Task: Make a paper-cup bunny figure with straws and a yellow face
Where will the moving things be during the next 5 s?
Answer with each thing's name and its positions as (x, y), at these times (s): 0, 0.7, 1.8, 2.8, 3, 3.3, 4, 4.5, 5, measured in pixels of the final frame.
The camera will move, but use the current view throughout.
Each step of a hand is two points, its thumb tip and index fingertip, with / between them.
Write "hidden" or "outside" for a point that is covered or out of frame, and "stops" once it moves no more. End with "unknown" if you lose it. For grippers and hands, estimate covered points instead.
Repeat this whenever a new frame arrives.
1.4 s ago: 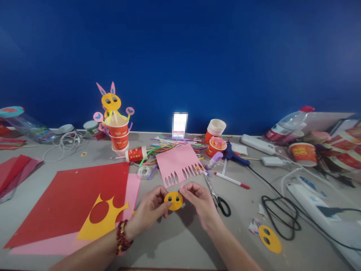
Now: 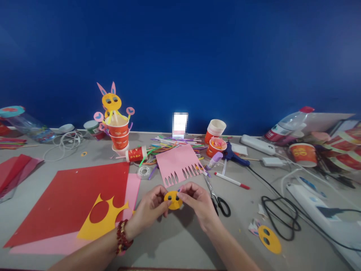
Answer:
yellow paper bunny face: (173, 200) (173, 201) (160, 187) (169, 202) (172, 207) stops
pink paper bunny ear: (180, 190) (180, 190) (164, 176) (179, 190) (183, 197) stops
pink paper bunny ear: hidden hidden hidden (177, 182) (175, 188) (173, 191) stops
left hand: (173, 199)/(167, 200) (173, 199)/(167, 201) (158, 189)/(155, 187) (168, 201)/(164, 200) (172, 205)/(166, 204) stops
right hand: (177, 193)/(181, 193) (177, 194)/(180, 194) (174, 204)/(169, 202) (178, 181)/(179, 182) (174, 183)/(177, 185) (170, 188)/(175, 190) stops

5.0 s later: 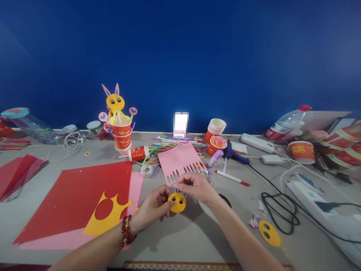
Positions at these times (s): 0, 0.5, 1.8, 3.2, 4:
yellow paper bunny face: (177, 202) (177, 202) (176, 202) (176, 199) (170, 192)
pink paper bunny ear: (185, 193) (185, 193) hidden (184, 188) (176, 180)
pink paper bunny ear: (177, 189) (177, 188) (176, 188) (175, 185) (168, 179)
left hand: (176, 200)/(171, 200) (176, 200)/(171, 199) (176, 200)/(171, 200) (175, 197)/(170, 197) (170, 191)/(165, 192)
right hand: (174, 185)/(177, 188) (176, 179)/(176, 188) (176, 194)/(173, 187) (174, 196)/(171, 177) (173, 187)/(178, 187)

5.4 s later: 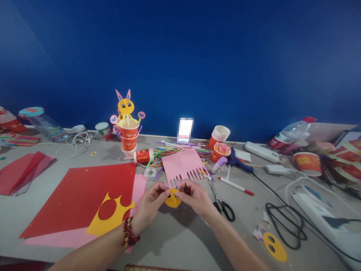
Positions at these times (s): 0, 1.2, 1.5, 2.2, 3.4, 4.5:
yellow paper bunny face: (173, 199) (173, 196) (173, 197) (172, 197) (183, 192) (167, 191)
pink paper bunny ear: (178, 186) (177, 184) (177, 185) (177, 184) (188, 179) (171, 179)
pink paper bunny ear: (170, 185) (169, 184) (169, 185) (169, 183) (180, 178) (163, 178)
left hand: (170, 190)/(168, 191) (172, 191)/(169, 192) (173, 192)/(169, 193) (171, 190)/(167, 190) (167, 191)/(163, 204) (162, 191)/(158, 200)
right hand: (175, 193)/(179, 193) (175, 191)/(178, 191) (175, 190)/(179, 191) (187, 177)/(190, 183) (190, 193)/(193, 202) (191, 189)/(196, 202)

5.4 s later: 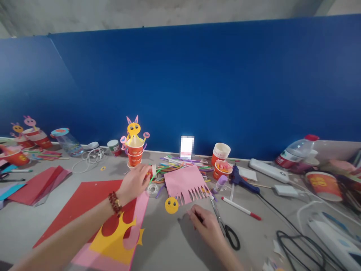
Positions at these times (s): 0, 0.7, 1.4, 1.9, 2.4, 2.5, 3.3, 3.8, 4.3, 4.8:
red paper cup with green straws: (148, 172) (154, 179) (179, 218) (178, 225) (182, 216) (181, 217) (180, 212) (179, 212) stops
left hand: (149, 180)/(152, 176) (149, 186)/(147, 164) (170, 214)/(177, 200) (174, 219)/(182, 205) (171, 221)/(175, 217) (178, 222)/(183, 206) (183, 218)/(186, 224) (184, 224)/(188, 227) (185, 220)/(189, 224) (182, 220)/(185, 226)
right hand: (188, 211)/(195, 224) (189, 214)/(193, 224) (198, 218)/(194, 205) (193, 221)/(189, 207) (192, 218)/(193, 211) (190, 219)/(191, 213) (192, 226)/(191, 225) (191, 225)/(189, 219) (190, 225)/(190, 225) (188, 230)/(186, 222)

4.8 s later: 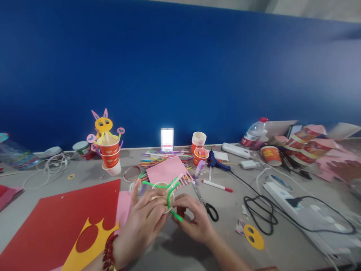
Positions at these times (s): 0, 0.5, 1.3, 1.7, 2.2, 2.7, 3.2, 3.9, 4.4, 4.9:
blue hot glue gun: (215, 162) (215, 161) (250, 163) (215, 219) (206, 219) (204, 222) (205, 224) (238, 199) (226, 164) (220, 169)
right hand: (174, 216)/(172, 209) (220, 164)/(219, 158) (242, 169)/(233, 174) (219, 231)/(212, 210) (217, 227)/(209, 229) (216, 228)/(211, 232) (216, 228)/(213, 233) (232, 203)/(228, 204) (230, 170)/(228, 165) unknown

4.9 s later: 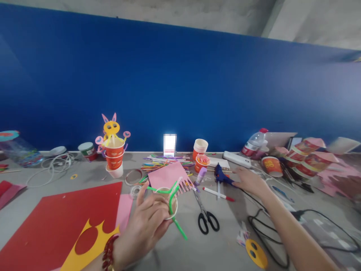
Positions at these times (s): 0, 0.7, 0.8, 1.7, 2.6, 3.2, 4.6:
red paper cup with green straws: (165, 205) (162, 204) (163, 204) (166, 207) (171, 212) stops
left hand: (169, 213)/(170, 222) (166, 214)/(167, 221) (168, 216)/(169, 222) (170, 217)/(173, 222) (169, 224)/(174, 230) (166, 221)/(174, 222) (165, 222)/(161, 222)

